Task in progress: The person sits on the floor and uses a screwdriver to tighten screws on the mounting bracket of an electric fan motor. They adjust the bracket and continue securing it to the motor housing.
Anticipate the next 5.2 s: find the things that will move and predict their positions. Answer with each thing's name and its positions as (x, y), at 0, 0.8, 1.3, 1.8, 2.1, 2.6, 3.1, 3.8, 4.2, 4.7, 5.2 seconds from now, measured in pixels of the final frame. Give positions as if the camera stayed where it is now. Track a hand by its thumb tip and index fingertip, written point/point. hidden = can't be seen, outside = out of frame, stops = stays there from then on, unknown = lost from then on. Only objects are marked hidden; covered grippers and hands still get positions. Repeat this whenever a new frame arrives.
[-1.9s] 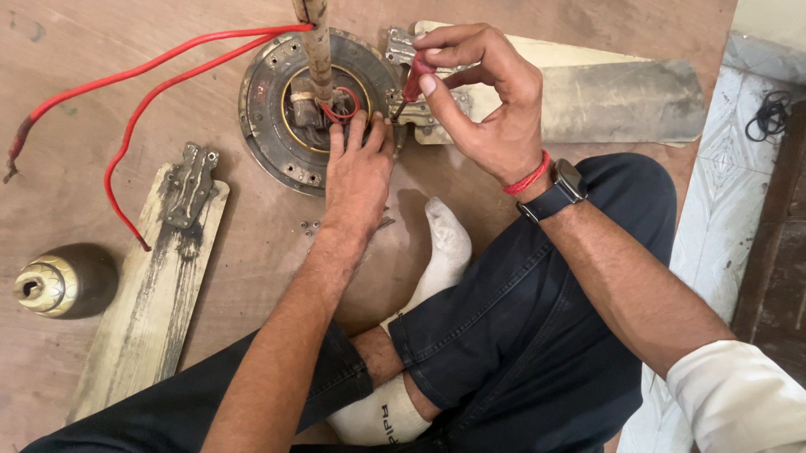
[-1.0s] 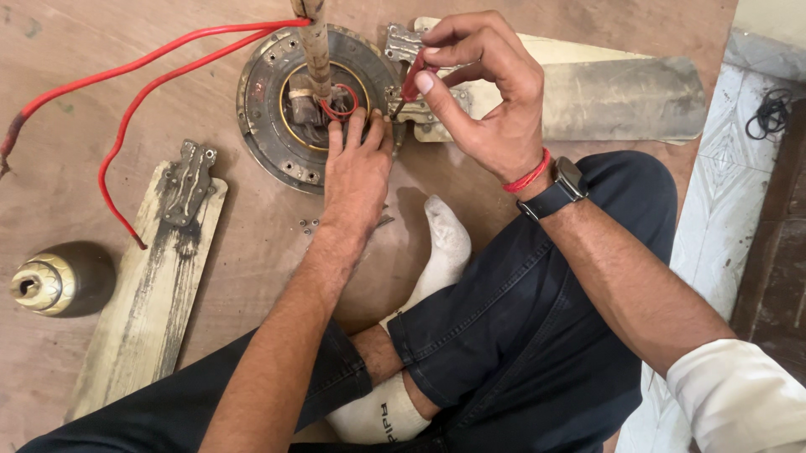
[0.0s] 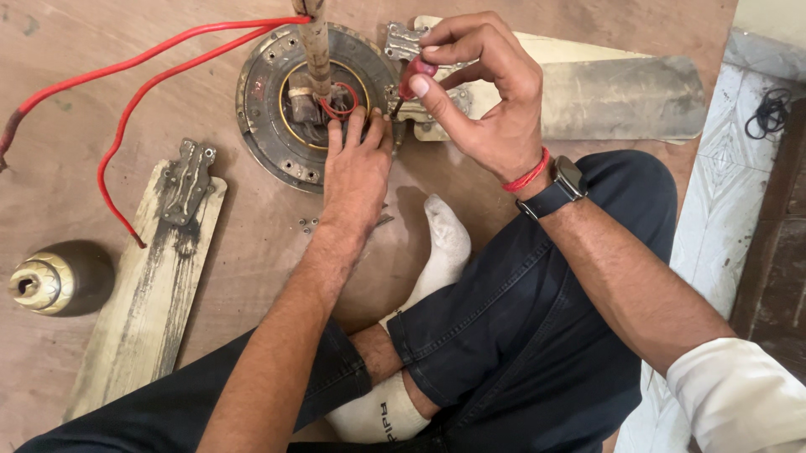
red-handled screwdriver: (408, 86) (408, 82) (407, 80) (406, 81) (407, 83) (433, 51) hidden hidden hidden hidden hidden
grimy gray fan blade with metal bracket: (570, 101) (570, 101) (570, 101) (570, 101) (570, 101) (570, 101) (570, 94) (568, 104) (568, 105) (575, 122) (575, 128)
left hand: (373, 161)/(384, 119) (372, 162)/(383, 117) (372, 161)/(383, 117) (372, 162)/(383, 118) (372, 163)/(382, 117) (371, 162)/(381, 116) (368, 170)/(379, 118) (367, 185)/(381, 122) (367, 171)/(380, 120) (381, 199)/(343, 143) (400, 166)/(275, 103)
right hand: (420, 76)/(437, 59) (421, 71)/(435, 56) (413, 84)/(415, 52) (414, 82)/(419, 43) (413, 80)/(425, 49) (451, 29)/outside (409, 132)/(410, 74) (432, 153)/(414, 67) (434, 155)/(416, 69) (433, 161)/(426, 78) (435, 162)/(429, 79)

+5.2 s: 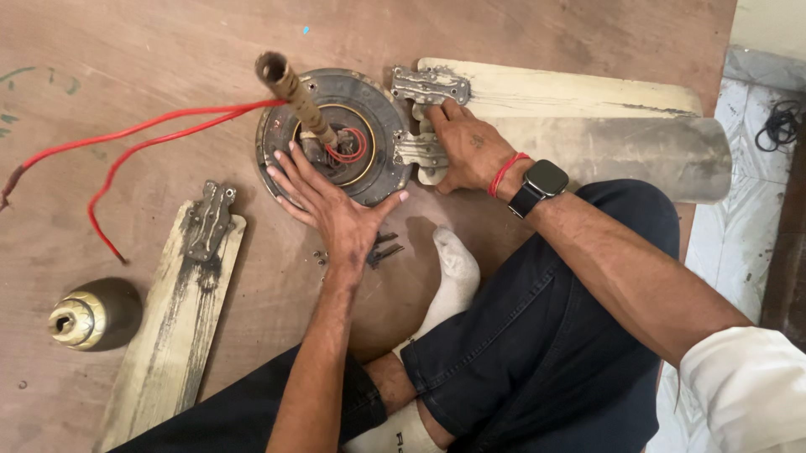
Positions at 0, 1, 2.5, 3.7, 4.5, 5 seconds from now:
grimy gray fan blade with metal bracket: (576, 154) (571, 159) (567, 158) (571, 167) (534, 190) (534, 190)
round fan motor with downrod and red wires: (335, 142) (336, 143) (336, 141) (339, 143) (317, 161) (317, 161)
left hand: (408, 197)/(290, 147) (402, 199)/(294, 149) (405, 198)/(295, 150) (401, 206)/(301, 147) (339, 275)/(341, 260) (342, 265)/(350, 257)
right hand: (441, 191)/(432, 115) (439, 194)/(430, 119) (443, 194)/(431, 121) (414, 183)/(421, 128) (369, 219)/(365, 206) (348, 278)/(335, 262)

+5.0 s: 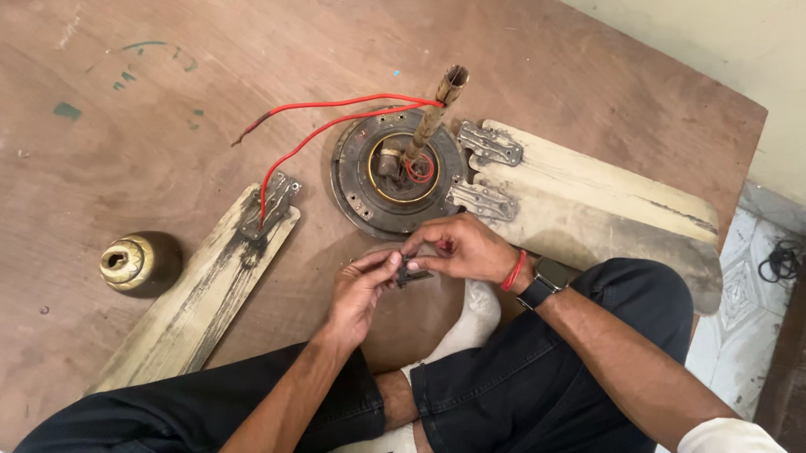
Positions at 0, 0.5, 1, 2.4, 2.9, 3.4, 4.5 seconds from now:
small metal screw: (405, 260) (437, 205) (463, 170) (453, 171) stops
left hand: (397, 258)/(403, 254) (408, 266)/(405, 246) (370, 290)/(367, 249) (386, 283)/(385, 228) unknown
right hand: (412, 268)/(404, 250) (441, 215)/(434, 200) (471, 175)/(464, 163) (462, 174)/(459, 164) (456, 173)/(458, 163) (462, 173)/(459, 161) (512, 108)/(518, 108)

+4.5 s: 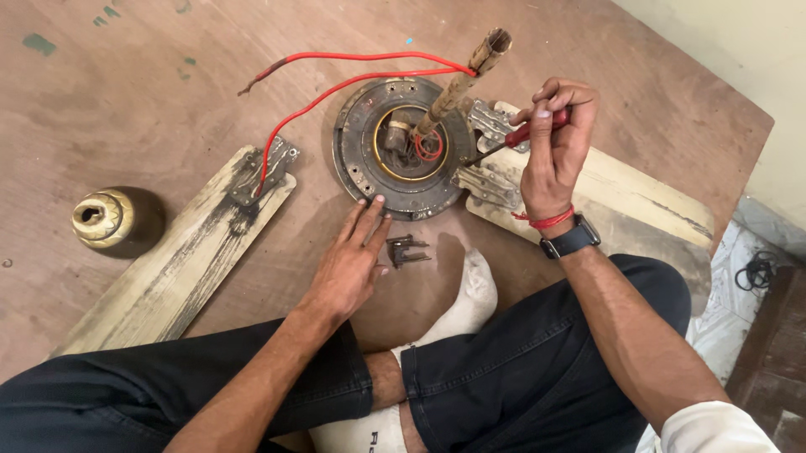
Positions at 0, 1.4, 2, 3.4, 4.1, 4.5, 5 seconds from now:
red-handled screwdriver: (518, 136) (512, 137) (503, 139) (495, 139) stops
right hand: (541, 106)/(547, 107) (547, 120)/(554, 70) (520, 131)/(539, 117) (507, 133)/(522, 112) stops

